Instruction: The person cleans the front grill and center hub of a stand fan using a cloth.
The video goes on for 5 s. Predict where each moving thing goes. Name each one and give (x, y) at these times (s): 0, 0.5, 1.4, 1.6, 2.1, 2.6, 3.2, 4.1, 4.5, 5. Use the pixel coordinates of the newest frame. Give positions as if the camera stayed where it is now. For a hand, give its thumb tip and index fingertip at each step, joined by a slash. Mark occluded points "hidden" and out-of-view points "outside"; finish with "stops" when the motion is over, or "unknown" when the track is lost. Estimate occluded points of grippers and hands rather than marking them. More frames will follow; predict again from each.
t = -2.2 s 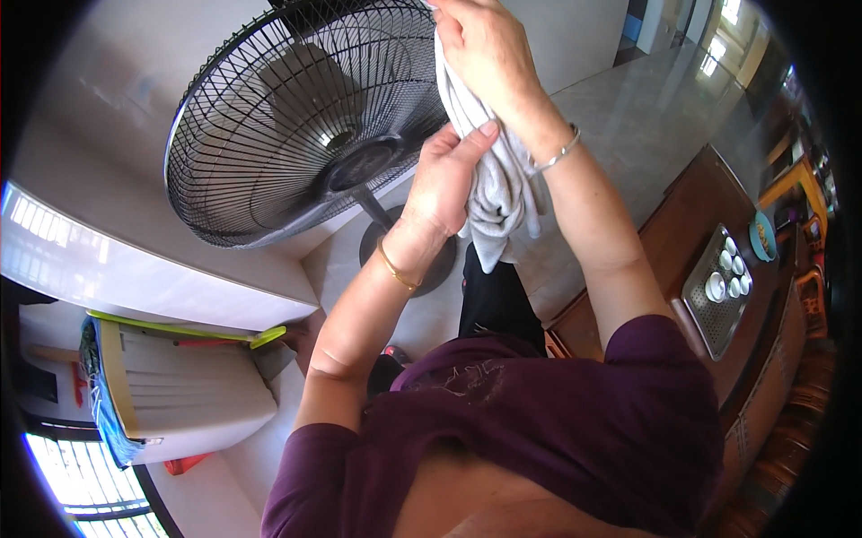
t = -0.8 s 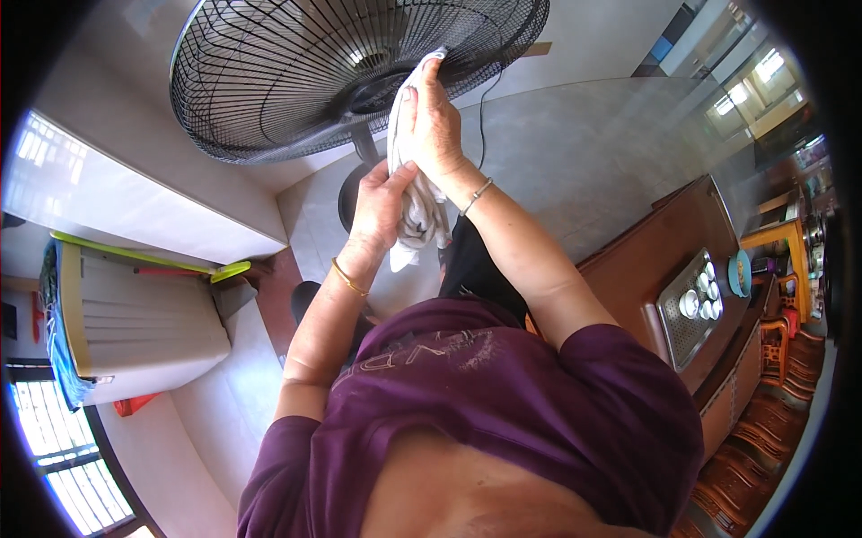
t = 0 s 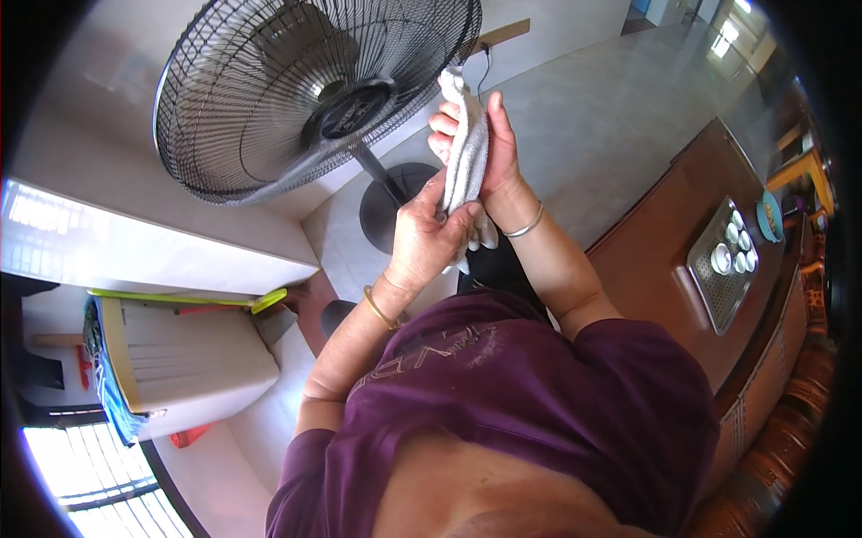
white cleaning cloth: (466, 155) (461, 90) (462, 132) (454, 145) (427, 176) (417, 206) (415, 180) (414, 168) (417, 219) (386, 220)
left hand: (473, 207)/(459, 176) (474, 106)/(446, 65) (458, 117)/(426, 76) (454, 128)/(423, 88) (428, 155)/(403, 123) (414, 190)/(393, 166) (403, 147)/(379, 119) (411, 209)/(393, 179) (368, 198)/(371, 184) (226, 193)/(236, 160)
right hand: (489, 94)/(455, 96) outside (440, 4)/outside (434, 17)/outside (403, 69)/(434, 26) (387, 118)/(398, 76) (364, 63)/(376, 18) (424, 116)/(397, 96) (448, 187)/(423, 175) (482, 193)/(472, 183)

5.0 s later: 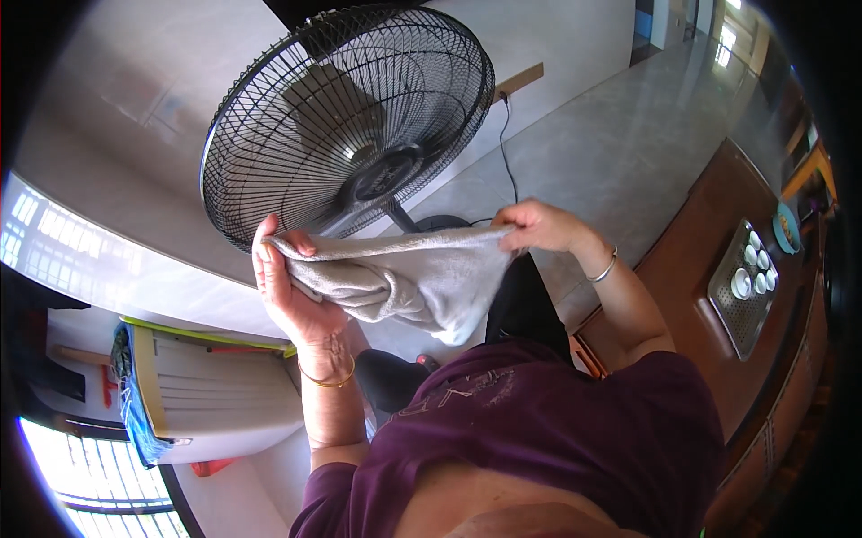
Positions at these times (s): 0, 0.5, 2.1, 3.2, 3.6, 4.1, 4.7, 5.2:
white cleaning cloth: (411, 276) (498, 177) (462, 221) (496, 163) (493, 162) (487, 211) (453, 265) (501, 171)
left hand: (263, 248)/(271, 218) (442, 183)/(441, 165) (449, 176)/(460, 168) (476, 127)/(474, 117) (476, 126)/(478, 120) (476, 175)/(481, 168) (444, 233)/(449, 230) (481, 148)/(481, 140)
right hand: (502, 246)/(492, 235) (504, 38)/(491, 39) (427, 105)/(427, 78) (467, 24)/(452, 10) (454, 16)/(444, 12) (464, 66)/(454, 35) (417, 172)/(407, 147) (488, 38)/(486, 20)

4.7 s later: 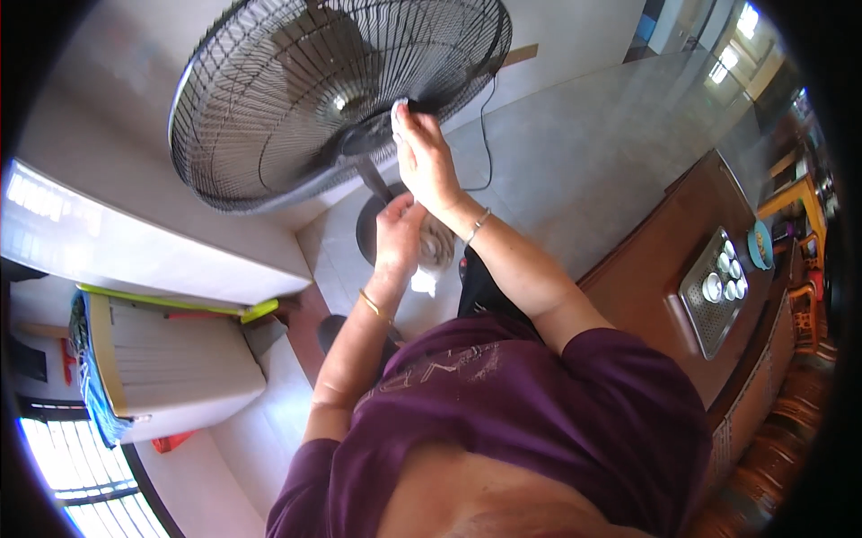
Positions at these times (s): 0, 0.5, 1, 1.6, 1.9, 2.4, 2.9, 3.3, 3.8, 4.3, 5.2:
white cleaning cloth: (432, 235) (497, 143) (504, 128) (473, 190) (435, 241) (449, 198) (498, 147) (492, 133) (447, 149) (422, 197) (498, 155)
left hand: (425, 202)/(429, 198) (481, 117)/(480, 109) (489, 114)/(484, 102) (480, 165)/(471, 141) (441, 208)/(439, 194) (455, 240)/(451, 214) (489, 133)/(493, 124) (466, 111)/(459, 93) (430, 133)/(422, 117) (405, 173)/(403, 162) (493, 119)/(480, 102)
right hand: (403, 135)/(398, 107) (504, 9)/outside (497, 8)/outside (479, 62)/(483, 32) (412, 130)/(415, 93) (463, 129)/(443, 107) (515, 24)/(523, 5) (502, 10)/outside (473, 56)/(493, 30) (414, 109)/(437, 76) (509, 21)/(511, 9)

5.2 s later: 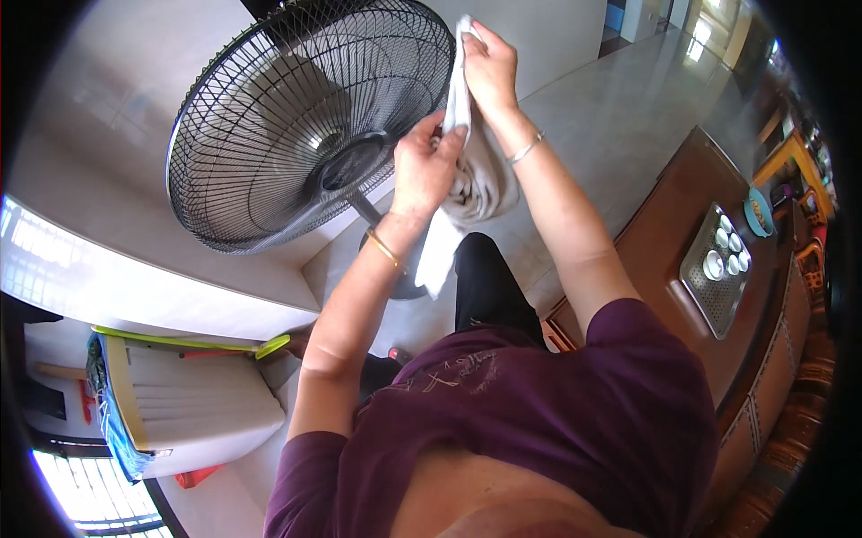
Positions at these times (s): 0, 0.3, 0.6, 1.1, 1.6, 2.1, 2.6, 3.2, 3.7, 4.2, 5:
white cleaning cloth: (471, 168) (464, 136) (455, 147) (427, 193) (399, 230) (412, 220) (399, 257) (409, 226) (458, 147) (451, 138) (448, 150)
left hand: (459, 134)/(446, 120) (436, 121)/(424, 106) (431, 134)/(419, 113) (415, 150)/(406, 131) (389, 206)/(381, 192) (400, 251)/(400, 233) (374, 221)/(370, 208) (328, 187)/(339, 189) (401, 125)/(409, 129) (415, 118)/(418, 107) (411, 140)/(418, 129)
right hand: (463, 37)/(464, 24) (453, 28)/(445, 14) (453, 47)/(451, 25) (416, 100)/(430, 72) (385, 149)/(395, 115) (429, 150)/(396, 134) (378, 202)/(359, 184) (463, 200)/(451, 193) (479, 38)/(472, 39) (452, 10)/(455, 10) (466, 43)/(461, 26)

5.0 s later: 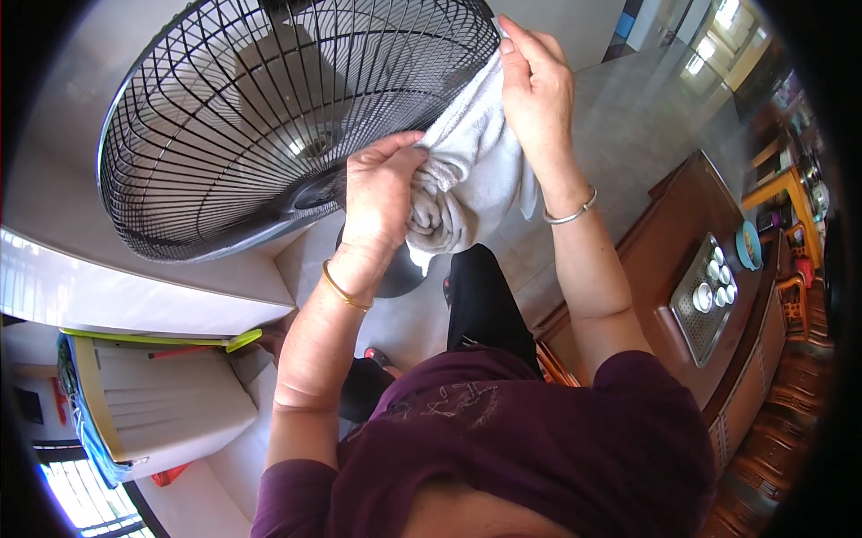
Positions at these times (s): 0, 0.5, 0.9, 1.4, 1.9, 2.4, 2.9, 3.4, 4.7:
white cleaning cloth: (463, 168) (444, 182) (402, 207) (377, 247) (468, 161) (469, 148) (470, 172) (430, 239) (440, 219)
left hand: (419, 149)/(428, 136) (419, 162)/(429, 150) (375, 183)/(385, 173) (357, 237)/(369, 227) (443, 124)/(449, 119) (451, 109)/(452, 99) (453, 124)/(452, 108) (416, 174)/(423, 163) (351, 208)/(358, 205)
right hand: (504, 42)/(501, 21) (478, 96)/(499, 60) (434, 121)/(459, 80) (379, 178)/(376, 159) (501, 28)/(490, 14) (483, 9)/(469, 10) (478, 49)/(477, 25) (405, 122)/(427, 81) (504, 139)/(495, 117)

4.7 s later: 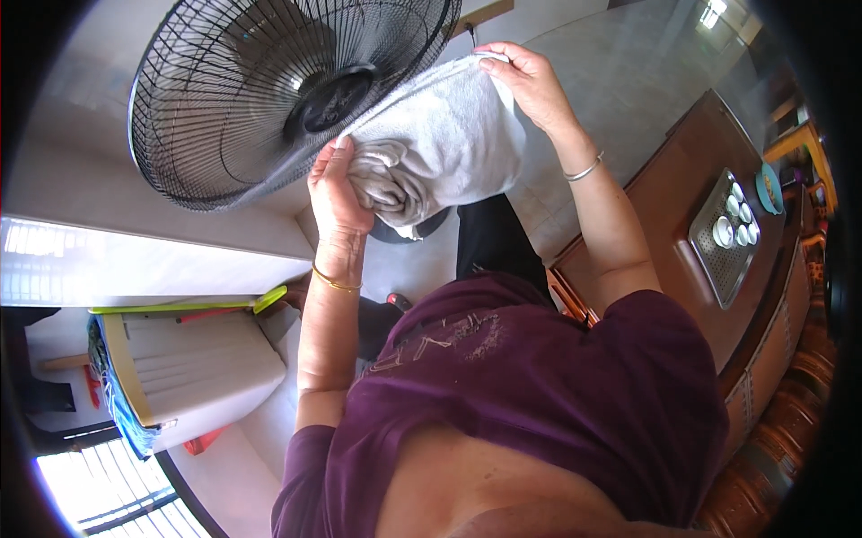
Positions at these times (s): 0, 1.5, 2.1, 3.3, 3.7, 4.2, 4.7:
white cleaning cloth: (431, 145) (464, 63) (454, 78) (389, 165) (400, 171) (434, 146) (453, 73)
left hand: (346, 143)/(353, 140) (451, 49)/(453, 56) (430, 60)/(433, 86) (370, 137)/(381, 148) (389, 176)/(390, 180) (391, 153)/(390, 135) (419, 63)/(419, 54)
right hand: (484, 67)/(474, 49) outside outside (375, 83)/(380, 49) (390, 108)/(382, 77) (454, 45)/(449, 36) outside

